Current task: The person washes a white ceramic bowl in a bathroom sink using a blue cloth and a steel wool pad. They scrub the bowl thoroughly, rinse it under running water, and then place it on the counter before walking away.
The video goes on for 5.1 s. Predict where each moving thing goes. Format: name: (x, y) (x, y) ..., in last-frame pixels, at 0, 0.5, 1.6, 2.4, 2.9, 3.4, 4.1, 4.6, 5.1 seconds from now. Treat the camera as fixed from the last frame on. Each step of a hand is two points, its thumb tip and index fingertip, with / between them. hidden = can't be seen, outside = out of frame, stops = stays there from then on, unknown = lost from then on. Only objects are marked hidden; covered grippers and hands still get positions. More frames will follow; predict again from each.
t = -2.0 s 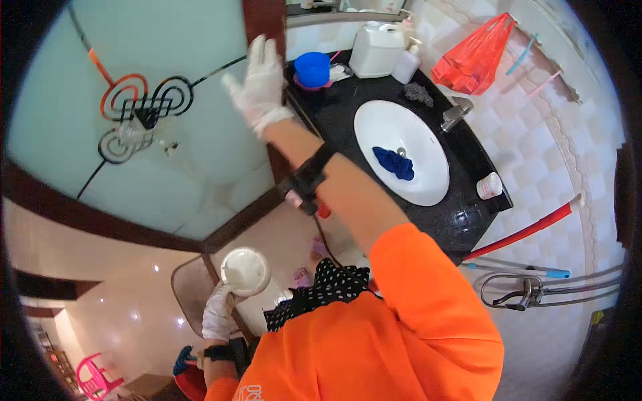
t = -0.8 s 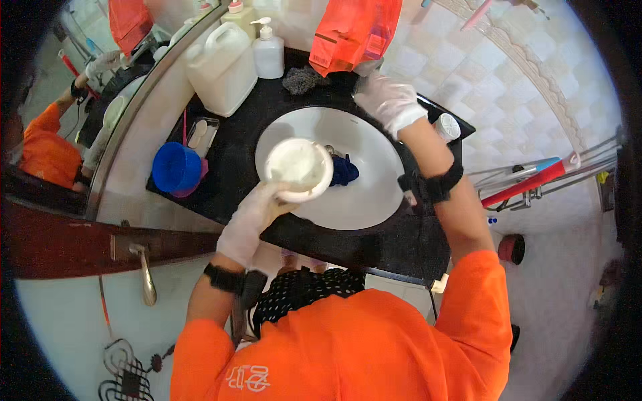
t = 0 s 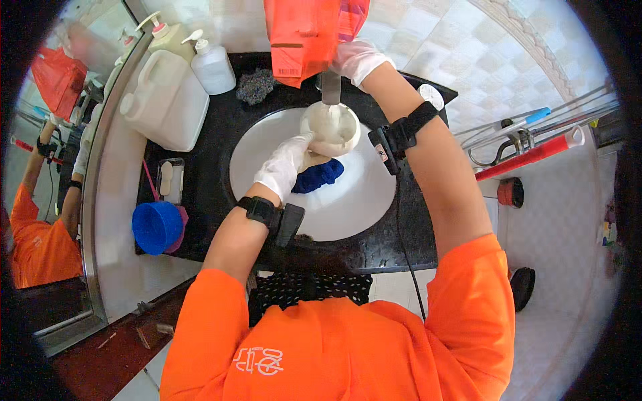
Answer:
white ceramic bowl: (330, 128) (329, 137) (267, 170) (291, 194) (299, 192) (304, 196) stops
blue cloth: (319, 176) (319, 176) (319, 176) (298, 181) (318, 208) (313, 203) (323, 209) (331, 211) (326, 214)
left hand: (310, 132)/(316, 136) (314, 139)/(315, 143) (264, 183)/(254, 172) (296, 195)/(289, 185) (300, 191)/(289, 176) (304, 195)/(300, 176) (304, 192)/(301, 179) (306, 196)/(297, 179) (304, 190)/(299, 177)
right hand: (329, 59)/(336, 59) (330, 60)/(340, 58) (327, 178)/(297, 164) (309, 192)/(295, 185) (310, 202)/(305, 199) (321, 204)/(320, 199) (318, 205)/(299, 195) (325, 206)/(329, 203) (320, 209)/(316, 205)

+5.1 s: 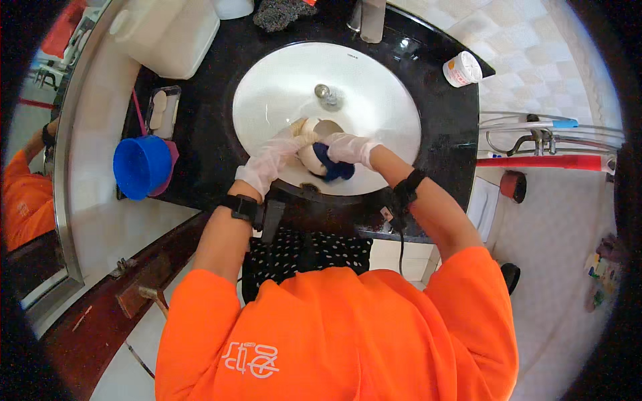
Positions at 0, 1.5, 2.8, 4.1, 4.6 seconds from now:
white ceramic bowl: (318, 143) (323, 140) (314, 160) (320, 145) (322, 129)
blue cloth: (335, 165) (341, 130) (298, 121) (332, 141) (337, 147)
left hand: (317, 135)/(311, 120) (329, 158)/(317, 133) (331, 153)/(318, 129) (318, 159)/(308, 139) (324, 146)/(307, 119)
right hand: (330, 158)/(325, 154) (336, 108)/(335, 111) (304, 133)/(307, 118) (331, 161)/(343, 120) (334, 140)/(335, 131)

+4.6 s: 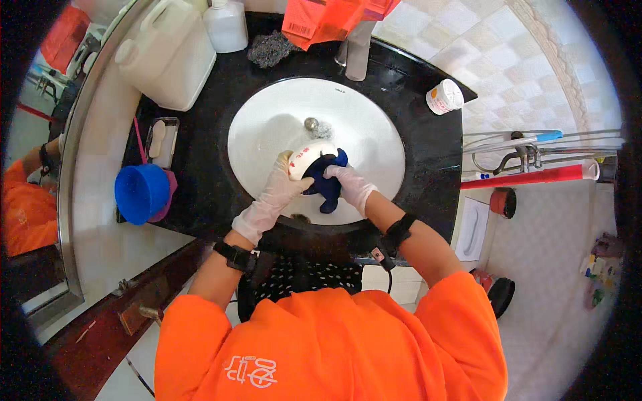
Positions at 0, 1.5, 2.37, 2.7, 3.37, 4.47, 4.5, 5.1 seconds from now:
white ceramic bowl: (312, 161) (315, 192) (315, 184) (328, 175) (320, 180) (320, 179) (318, 178) (320, 185)
blue cloth: (327, 178) (307, 159) (324, 168) (350, 172) (327, 166) (331, 156) (326, 154) (321, 165)
left hand: (315, 178)/(299, 152) (316, 177)/(307, 160) (315, 183)/(312, 163) (320, 184)/(316, 167) (312, 179)/(308, 164) (311, 176)/(307, 160) (308, 174)/(306, 159) (313, 181)/(311, 161)
right hand: (324, 172)/(324, 162) (324, 172)/(310, 149) (326, 176)/(320, 153) (355, 183)/(348, 158) (337, 177)/(326, 146) (338, 174)/(329, 146) (339, 176)/(332, 148) (324, 163)/(319, 146)

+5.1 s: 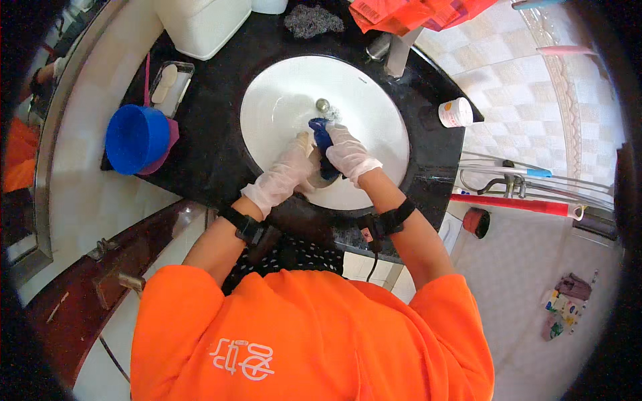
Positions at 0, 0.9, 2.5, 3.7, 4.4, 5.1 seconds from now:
white ceramic bowl: (319, 165) (315, 150) (321, 153) (322, 155) (322, 157) (325, 161)
blue cloth: (324, 145) (328, 150) (332, 115) stops
steel wool pad: (313, 21) (313, 21) (328, 110) (357, 127) (346, 127) (347, 127)
right hand: (329, 145)/(326, 127) (329, 135)/(326, 129) (330, 128)/(338, 116) (345, 137)/(353, 122) (335, 136)/(341, 128) (341, 131)/(345, 126)

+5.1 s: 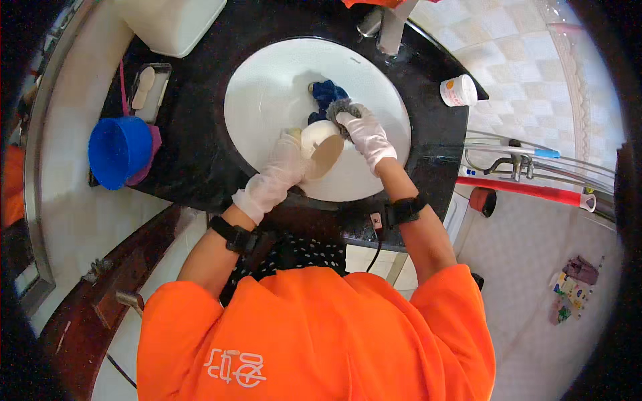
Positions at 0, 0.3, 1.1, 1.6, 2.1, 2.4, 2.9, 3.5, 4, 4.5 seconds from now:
white ceramic bowl: (322, 149) (326, 151) (326, 151) (324, 148) (334, 144) (329, 146) (337, 146) (328, 149) (327, 162) (329, 144)
steel wool pad: (342, 112) (349, 119) (355, 125) (339, 113) (348, 112) (337, 113) (354, 104) (332, 116) (324, 134) (350, 140)
left hand: (312, 158)/(302, 137) (320, 160)/(306, 136) (316, 156)/(307, 137) (317, 154)/(307, 136) (338, 155)/(320, 142) (333, 155)/(318, 133) (339, 159)/(321, 141) (329, 155)/(314, 135) (337, 160)/(316, 140) (336, 163)/(319, 143)
right hand: (336, 116)/(340, 111) (338, 117)/(344, 112) (348, 117)/(346, 120) (334, 122)/(343, 115) (338, 123)/(345, 111) (328, 128)/(339, 112) (347, 110)/(356, 101) (331, 118)/(342, 107) (326, 128)/(338, 115) (348, 144)/(355, 130)

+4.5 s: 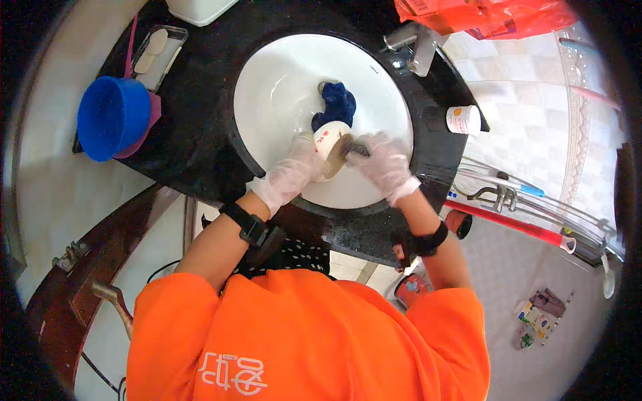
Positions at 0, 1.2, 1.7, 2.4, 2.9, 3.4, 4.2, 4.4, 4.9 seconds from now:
white ceramic bowl: (332, 147) (332, 151) (333, 154) (334, 149) (330, 162) (332, 133) (333, 125) (341, 109) (332, 125)
steel wool pad: (353, 147) (352, 120) (345, 119) (348, 124) (339, 129) (381, 135) (330, 148) (338, 142) (323, 135)
left hand: (336, 168)/(322, 145) (335, 155)/(323, 140) (333, 170)/(324, 142) (336, 161)/(323, 141) (336, 153)/(328, 132) (325, 135)/(313, 121) (346, 108)/(333, 91) (352, 100)/(339, 82) (357, 109)/(339, 89)
right hand: (351, 151)/(360, 138) (345, 128)/(356, 120) (344, 128)/(356, 116) (344, 132)/(357, 116) (343, 127)/(351, 117) (370, 135)/(375, 128) (326, 129)/(328, 118) (328, 128)/(323, 112) (321, 134)/(319, 121)

